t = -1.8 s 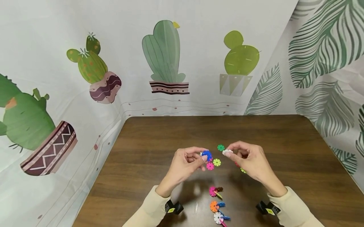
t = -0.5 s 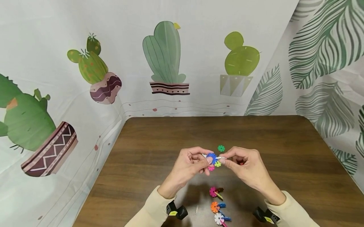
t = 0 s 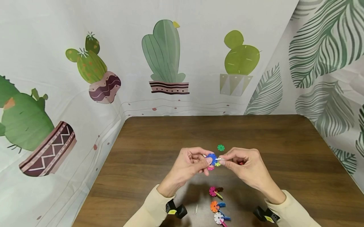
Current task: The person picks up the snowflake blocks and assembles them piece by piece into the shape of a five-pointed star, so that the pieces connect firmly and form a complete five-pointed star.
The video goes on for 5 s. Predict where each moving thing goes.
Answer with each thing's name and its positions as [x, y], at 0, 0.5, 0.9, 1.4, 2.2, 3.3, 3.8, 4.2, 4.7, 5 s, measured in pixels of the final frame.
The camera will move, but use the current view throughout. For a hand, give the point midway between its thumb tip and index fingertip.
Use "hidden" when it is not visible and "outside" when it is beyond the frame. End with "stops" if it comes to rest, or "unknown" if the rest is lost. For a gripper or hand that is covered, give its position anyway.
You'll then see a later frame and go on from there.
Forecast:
blue snowflake block: [212, 160] [213, 160] [213, 160] [214, 160] [215, 161] [208, 152] stops
white snowflake block: [221, 159] [221, 159] [221, 159] [221, 160] [222, 160] [216, 150] [216, 150] [213, 148] stops
lime snowflake block: [244, 170] [244, 170] [244, 170] [244, 170] [244, 170] [244, 170] [244, 168] [243, 167] [240, 161] [237, 157]
left hand: [214, 159] [215, 159] [216, 159] [216, 159] [218, 160] [209, 151] [209, 152] stops
right hand: [221, 163] [222, 163] [222, 164] [223, 164] [222, 163] [245, 164] [246, 169] [246, 169] [244, 164] [240, 160]

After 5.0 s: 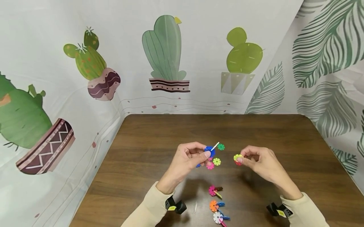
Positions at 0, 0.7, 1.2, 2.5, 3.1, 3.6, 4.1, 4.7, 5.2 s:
blue snowflake block: [210, 152] [210, 154] [211, 158] [213, 160] [214, 159] [215, 161] [215, 161] [228, 157] [227, 184]
white snowflake block: [215, 146] [214, 147] [216, 151] [218, 154] [219, 153] [221, 156] [221, 156] [234, 154] [230, 177]
lime snowflake block: [238, 158] [232, 154] [228, 157] [223, 159] [223, 160] [223, 162] [222, 162] [235, 157] [233, 181]
left hand: [211, 154] [210, 156] [212, 159] [214, 162] [214, 162] [216, 165] [216, 164] [203, 149] [198, 149]
right hand: [240, 160] [233, 156] [229, 160] [224, 163] [224, 163] [224, 166] [224, 167] [235, 162] [233, 184]

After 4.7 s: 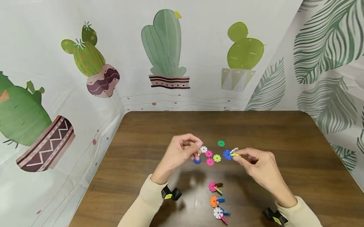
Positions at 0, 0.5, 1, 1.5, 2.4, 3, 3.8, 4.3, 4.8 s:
blue snowflake block: [228, 154] [227, 180] [232, 191] stops
white snowflake block: [234, 151] [230, 174] [231, 184] stops
lime snowflake block: [235, 154] [233, 177] [236, 186] stops
blue snowflake block: [197, 161] [197, 161] [198, 159] [198, 160] [197, 160] [205, 149] [210, 155] [214, 159] [214, 160]
red snowflake block: [239, 158] [239, 158] [239, 158] [239, 158] [240, 161] [236, 150] [229, 155] [225, 159] [223, 159]
left hand: [203, 146] [198, 146] [202, 161] [201, 162] [198, 161] [206, 153] [210, 160] [213, 165] [214, 165]
right hand: [235, 159] [233, 180] [236, 187] [241, 159] [240, 162] [235, 154] [229, 160] [223, 163] [222, 164]

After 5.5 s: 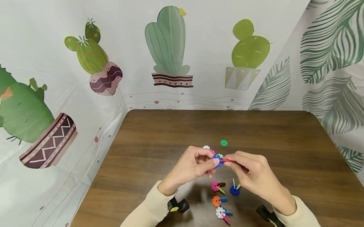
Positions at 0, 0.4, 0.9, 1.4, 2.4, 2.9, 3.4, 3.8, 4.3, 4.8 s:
blue snowflake block: [218, 161] [218, 161] [211, 156] [214, 159] [218, 165] [217, 163] [206, 148] stops
red snowflake block: [227, 160] [227, 161] [234, 155] [232, 155] [228, 163] [225, 162] [214, 145] stops
left hand: [219, 166] [219, 163] [211, 157] [213, 159] [218, 167] [218, 165] [207, 148] stops
right hand: [225, 165] [225, 166] [233, 158] [231, 160] [224, 168] [224, 164] [222, 150] [222, 154] [218, 156] [220, 158]

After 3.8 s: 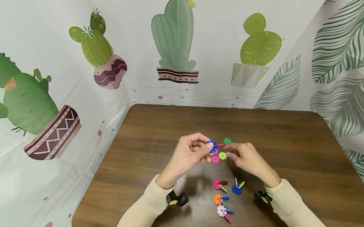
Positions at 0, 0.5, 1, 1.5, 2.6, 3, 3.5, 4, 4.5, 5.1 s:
blue snowflake block: [212, 147] [212, 148] [213, 148] [210, 146] [217, 149] [218, 151] [218, 152] [215, 149] [217, 148] [219, 149]
lime snowflake block: [222, 156] [222, 156] [224, 157] [225, 155] [229, 152] [228, 154] [228, 155] [229, 154] [229, 149] [230, 150]
left hand: [213, 147] [214, 147] [214, 148] [210, 147] [217, 151] [218, 153] [219, 155] [216, 152] [218, 150] [220, 151]
right hand: [226, 153] [222, 154] [224, 156] [224, 157] [229, 156] [226, 158] [226, 160] [228, 159] [228, 154] [229, 156]

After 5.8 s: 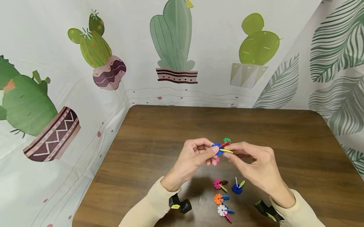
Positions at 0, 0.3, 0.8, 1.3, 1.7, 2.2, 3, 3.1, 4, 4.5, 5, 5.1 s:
blue snowflake block: [218, 149] [216, 147] [217, 147] [225, 165] [226, 172] [225, 173] [226, 173] [226, 173] [225, 169] [221, 157] [220, 160] [222, 160]
red snowflake block: [225, 145] [223, 142] [223, 143] [231, 164] [233, 173] [230, 170] [231, 170] [231, 170] [229, 166] [228, 157] [229, 161] [229, 161]
lime snowflake block: [226, 151] [226, 149] [226, 149] [231, 170] [232, 176] [231, 175] [231, 176] [231, 176] [229, 172] [226, 163] [227, 167] [227, 167]
left hand: [218, 151] [217, 149] [218, 149] [226, 167] [226, 174] [224, 170] [202, 136] [201, 135] [204, 141] [219, 153] [226, 159] [225, 159]
right hand: [226, 155] [230, 154] [240, 152] [244, 152] [242, 152] [241, 151] [241, 150] [239, 151] [231, 168] [232, 161] [234, 165] [234, 164]

